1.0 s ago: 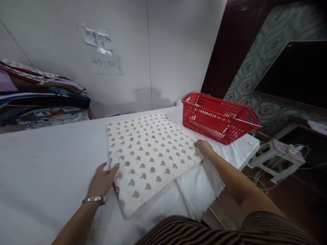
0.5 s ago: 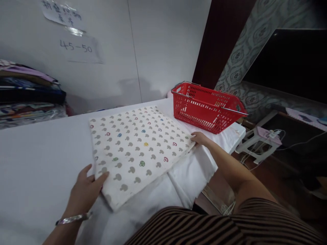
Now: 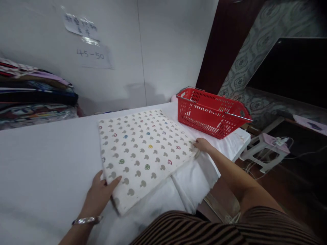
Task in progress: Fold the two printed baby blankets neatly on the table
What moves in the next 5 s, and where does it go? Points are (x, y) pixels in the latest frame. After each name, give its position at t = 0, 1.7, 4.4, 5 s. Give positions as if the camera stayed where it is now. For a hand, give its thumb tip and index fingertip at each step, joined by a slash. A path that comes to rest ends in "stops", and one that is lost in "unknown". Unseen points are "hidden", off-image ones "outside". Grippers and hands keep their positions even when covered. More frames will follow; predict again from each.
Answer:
cream mushroom-print baby blanket: (142, 146) (114, 162) (25, 94) (82, 161)
left hand: (120, 176)/(105, 170) (110, 194)/(103, 179) unknown
right hand: (195, 145)/(195, 144) (172, 180)/(168, 177) (151, 83)/(151, 80) (158, 159)/(160, 157)

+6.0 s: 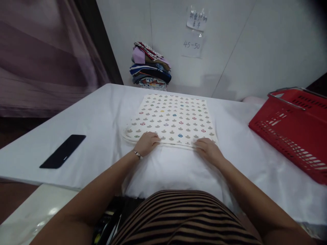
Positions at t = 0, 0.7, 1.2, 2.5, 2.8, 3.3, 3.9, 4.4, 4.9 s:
left hand: (159, 142)/(160, 141) (160, 138)/(160, 140) (164, 142)/(166, 144) (172, 140)/(173, 141) (172, 141)/(172, 142) (168, 142)/(170, 141) (165, 145)/(167, 145) (153, 141)/(155, 139) (145, 143)/(148, 144)
right hand: (197, 148)/(194, 145) (189, 145)/(187, 145) (190, 142)/(188, 143) (187, 143)/(183, 140) (190, 142)/(186, 139) (193, 144)/(187, 141) (191, 150)/(185, 148) (187, 147)/(184, 144) (188, 147)/(184, 146)

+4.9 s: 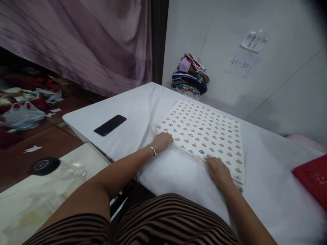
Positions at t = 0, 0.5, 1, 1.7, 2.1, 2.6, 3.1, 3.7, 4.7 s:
left hand: (169, 142)/(171, 144) (174, 147)/(177, 146) (184, 139)/(185, 137) (188, 126)/(189, 123) (190, 116)/(189, 113) (191, 110)/(190, 107) (184, 134)/(185, 130) (228, 174)/(230, 172) (238, 175)/(237, 177)
right hand: (209, 164)/(205, 160) (202, 161)/(199, 158) (205, 147)/(201, 144) (206, 133)/(206, 129) (211, 122)/(211, 120) (211, 116)/(212, 115) (223, 146)/(222, 142) (250, 181)/(246, 184) (244, 182)/(241, 183)

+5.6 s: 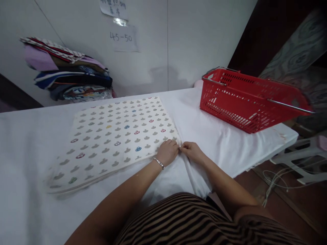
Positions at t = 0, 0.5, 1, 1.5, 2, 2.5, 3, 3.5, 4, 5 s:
left hand: (178, 150)/(178, 150) (178, 147)/(177, 149) (178, 149)/(178, 148) (178, 150)/(178, 149) (178, 147)/(177, 149) (178, 147)/(178, 149) (180, 148)/(180, 150) (178, 150)/(181, 151) (155, 153)/(163, 148) (166, 151)/(167, 152)
right hand: (181, 149)/(182, 152) (184, 152)/(181, 150) (217, 153)/(220, 145) (201, 150)/(200, 142) (183, 148)/(182, 148) (181, 147)/(179, 150) (183, 149)/(183, 152) stops

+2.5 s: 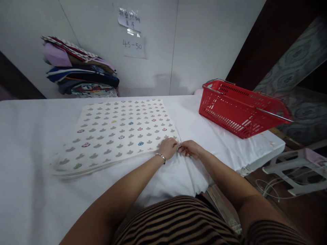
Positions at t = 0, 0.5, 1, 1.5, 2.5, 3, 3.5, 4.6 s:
left hand: (178, 144)/(177, 147) (179, 146)/(179, 147) (178, 147)/(180, 148) (157, 149)/(163, 145) (166, 147)/(167, 148) (167, 149)/(168, 150) (173, 148)/(174, 149) (171, 148)/(173, 148)

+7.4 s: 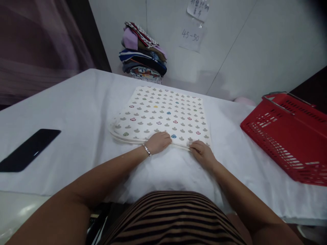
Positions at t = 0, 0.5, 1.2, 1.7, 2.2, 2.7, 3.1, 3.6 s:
left hand: (171, 142)/(169, 144) (169, 142)/(168, 144) (170, 145)/(169, 145) (174, 145)/(173, 143) (170, 142)/(173, 144) (159, 140)/(165, 140) (150, 138)/(154, 140) (153, 109)/(158, 109)
right hand: (192, 149)/(188, 148) (191, 151)/(188, 150) (194, 148)/(190, 147) (195, 146)/(191, 146) (194, 147)/(190, 147) (196, 151)/(190, 150) (199, 151)/(194, 151) (210, 119)/(204, 117)

